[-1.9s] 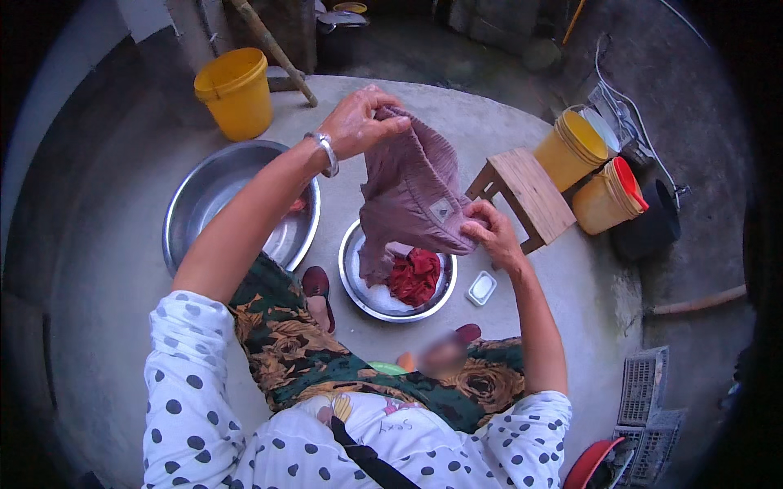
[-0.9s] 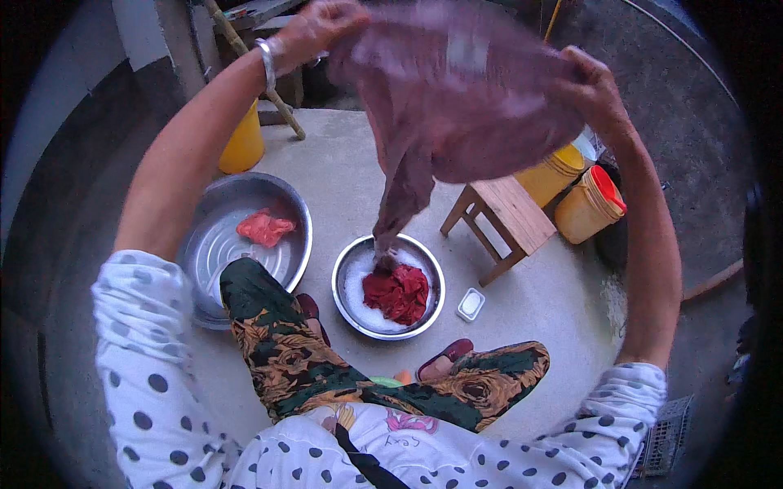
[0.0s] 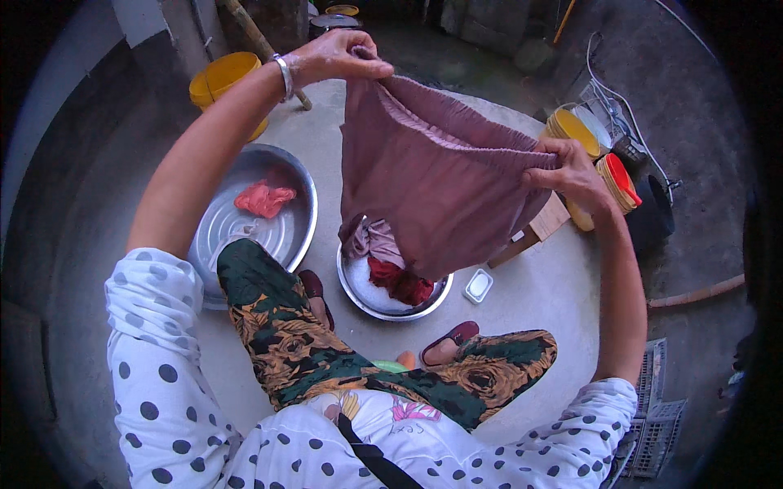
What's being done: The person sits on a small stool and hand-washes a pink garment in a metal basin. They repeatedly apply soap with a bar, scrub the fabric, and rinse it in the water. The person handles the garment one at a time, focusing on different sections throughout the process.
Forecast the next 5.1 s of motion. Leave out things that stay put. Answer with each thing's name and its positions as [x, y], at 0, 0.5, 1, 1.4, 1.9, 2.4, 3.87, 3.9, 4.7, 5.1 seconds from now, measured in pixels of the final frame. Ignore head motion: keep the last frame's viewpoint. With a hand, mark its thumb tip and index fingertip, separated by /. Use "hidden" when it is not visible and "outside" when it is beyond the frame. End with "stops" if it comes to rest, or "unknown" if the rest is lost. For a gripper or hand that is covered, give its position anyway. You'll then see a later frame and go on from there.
pink garment: [428, 177] [374, 213] [373, 262] [389, 268] [420, 259] [409, 267] [405, 260] [405, 259] [411, 263] [409, 264]
left hand: [389, 79]/[375, 66] [353, 214]/[355, 216] [369, 260]/[371, 261] [375, 272]/[375, 270] [369, 253]/[375, 259] [364, 248]/[357, 251] [346, 234]/[343, 225] [350, 238]/[346, 230] [387, 284]/[384, 286] [382, 294]/[382, 291]
right hand: [526, 177]/[526, 166] [407, 271]/[414, 263] [438, 268]/[435, 263] [453, 237]/[435, 240] [467, 251]/[461, 244] [454, 266]/[449, 253] [459, 251]/[459, 249] [458, 253]/[457, 251] [465, 252]/[469, 246] [475, 296]/[484, 285]

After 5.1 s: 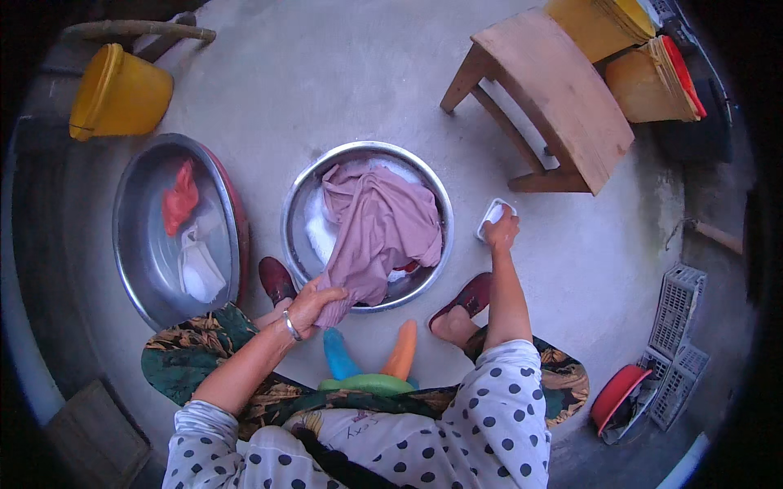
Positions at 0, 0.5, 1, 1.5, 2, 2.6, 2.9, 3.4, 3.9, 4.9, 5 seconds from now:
pink garment: [379, 229] [378, 229] [375, 230] [374, 238] [368, 250] [367, 223] [359, 236] [366, 228] [363, 224] [362, 244] [361, 244]
white soap bar: [494, 216] hidden hidden hidden hidden [365, 250] [367, 226] [369, 267] [367, 260] [397, 223] [397, 226]
left hand: [344, 292]/[349, 276] [347, 292]/[351, 279] [341, 287]/[348, 270] [346, 312]/[356, 292] [329, 306]/[342, 281] [342, 311]/[363, 285] [342, 309]/[366, 285] [350, 313]/[361, 301] [335, 294]/[356, 278] [372, 324]/[353, 315] [369, 333]/[351, 323]
right hand: [493, 222]/[504, 206] [492, 220]/[498, 206] [501, 219]/[515, 202] [362, 258]/[354, 239] [369, 223]/[364, 204] [370, 253]/[361, 239] [363, 244]/[361, 223] [369, 271]/[358, 258] [366, 270]/[353, 252] [396, 227]/[400, 221] [396, 232]/[399, 226]

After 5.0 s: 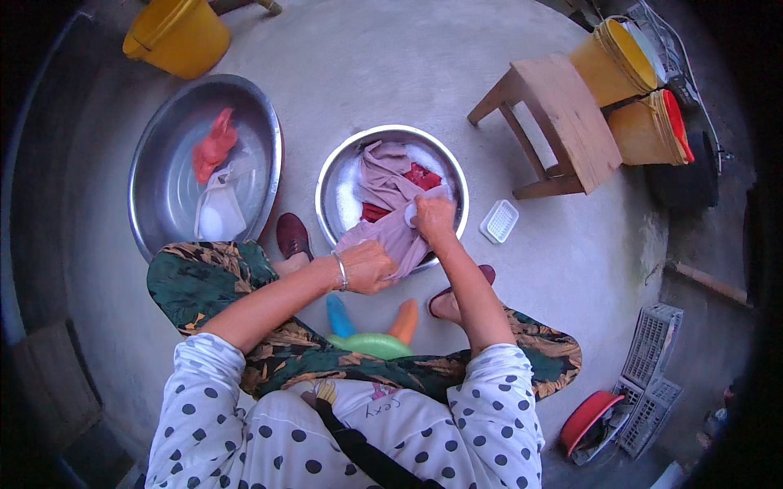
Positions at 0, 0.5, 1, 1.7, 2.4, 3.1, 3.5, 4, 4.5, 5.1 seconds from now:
white soap bar: [412, 214] [421, 214] [419, 174] [419, 174] [419, 174] [419, 174] [414, 173] [424, 166] [404, 214] [389, 218]
left hand: [391, 285]/[375, 274] [372, 257]/[379, 250] [364, 198]/[372, 194] [389, 210]/[404, 217] [368, 205]/[367, 201] [369, 240]/[378, 230] [385, 247]/[384, 235] [378, 236]/[390, 222] [378, 239]/[377, 233] [372, 240]/[366, 237]
right hand: [418, 211]/[421, 207] [423, 243]/[418, 225] [451, 226]/[445, 218] [404, 206]/[405, 218] [429, 219]/[431, 208] [441, 222]/[444, 225] [426, 182]/[420, 166] [420, 173]/[416, 169] [406, 226]/[409, 207] [396, 221]/[409, 207]

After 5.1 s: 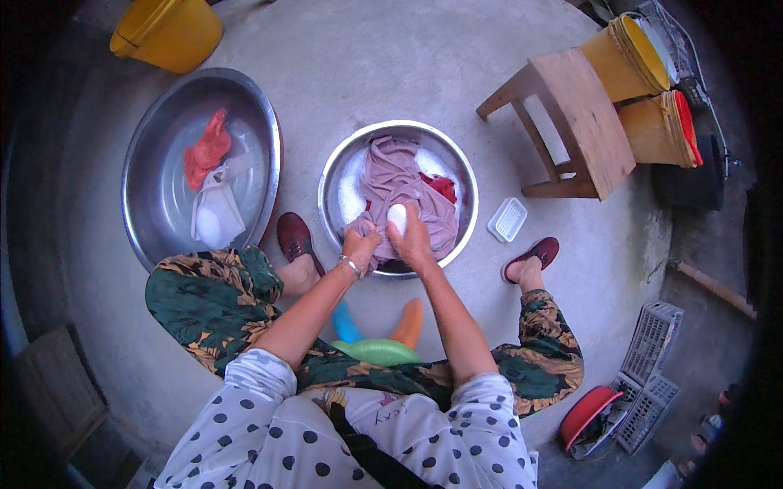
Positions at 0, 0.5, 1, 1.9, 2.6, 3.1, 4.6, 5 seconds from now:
white soap bar: [396, 220] [413, 212] [430, 204] [437, 212] stops
left hand: [378, 240]/[372, 237] [377, 240]/[372, 239] [376, 230]/[371, 226] [374, 210]/[377, 203] [387, 214]/[398, 221] [380, 211]/[388, 218] [398, 218]/[400, 224] [380, 230]/[375, 204]
right hand: [403, 220]/[416, 205] [414, 218]/[423, 204] [425, 206]/[438, 193] [424, 230]/[427, 222] [411, 208]/[409, 225] [392, 229]/[393, 236] [407, 217]/[410, 221] [410, 237]/[416, 222]

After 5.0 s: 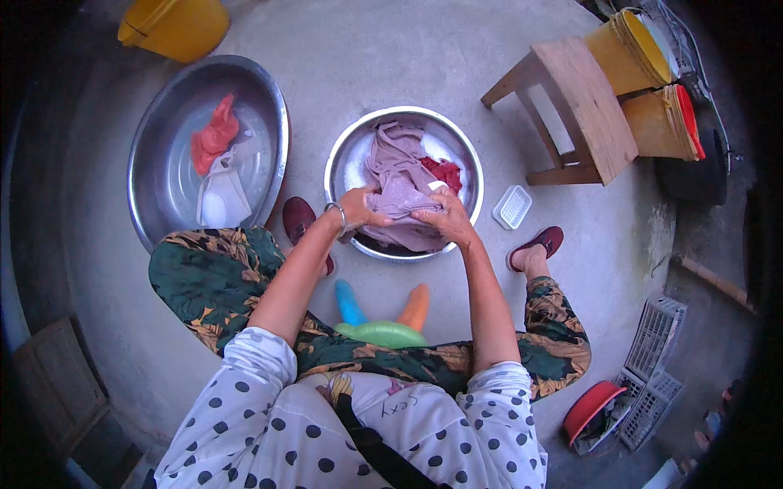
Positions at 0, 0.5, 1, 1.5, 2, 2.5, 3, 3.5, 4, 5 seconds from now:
left hand: [387, 212]/[382, 187] [385, 181]/[390, 199] [400, 186]/[400, 201] [382, 167]/[405, 185] [405, 199]/[411, 208] [379, 213]/[378, 195] [390, 185]/[400, 195] [397, 196]/[397, 200] [384, 181]/[399, 191] [398, 205]/[396, 193]
right hand: [417, 219]/[423, 206] [367, 213]/[374, 217] [414, 190]/[416, 195] [420, 198]/[417, 189] [404, 188]/[412, 204] [441, 189]/[440, 181] [389, 189]/[395, 205] [416, 205]/[418, 200] [395, 205]/[397, 202] [441, 204]/[443, 186]

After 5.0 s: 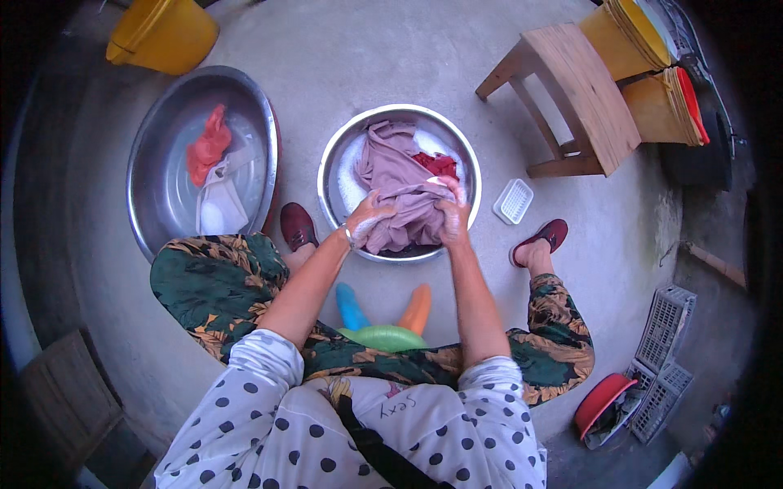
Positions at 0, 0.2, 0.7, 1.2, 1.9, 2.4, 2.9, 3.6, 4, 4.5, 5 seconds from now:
white soap bar: [436, 183] [436, 183] [436, 183] [436, 183] [436, 183] [433, 175] hidden hidden [470, 261] [470, 289] [435, 450]
left hand: [392, 206]/[391, 193] [388, 200]/[396, 211] [406, 218]/[404, 219] [384, 195]/[391, 189] [406, 212]/[416, 216] [384, 253]/[400, 226] [407, 260]/[413, 244] [378, 197]/[392, 176] [381, 191]/[385, 180] [376, 187]/[354, 162] [406, 212]/[405, 196]
right hand: [436, 203]/[437, 184] [397, 205]/[399, 206] [408, 181]/[415, 197] [435, 205]/[434, 188] [410, 192]/[417, 209] [436, 190]/[436, 186] [416, 202]/[415, 200] [423, 203]/[419, 187] [464, 218]/[467, 214] [459, 207]/[456, 197] [462, 220]/[460, 200]

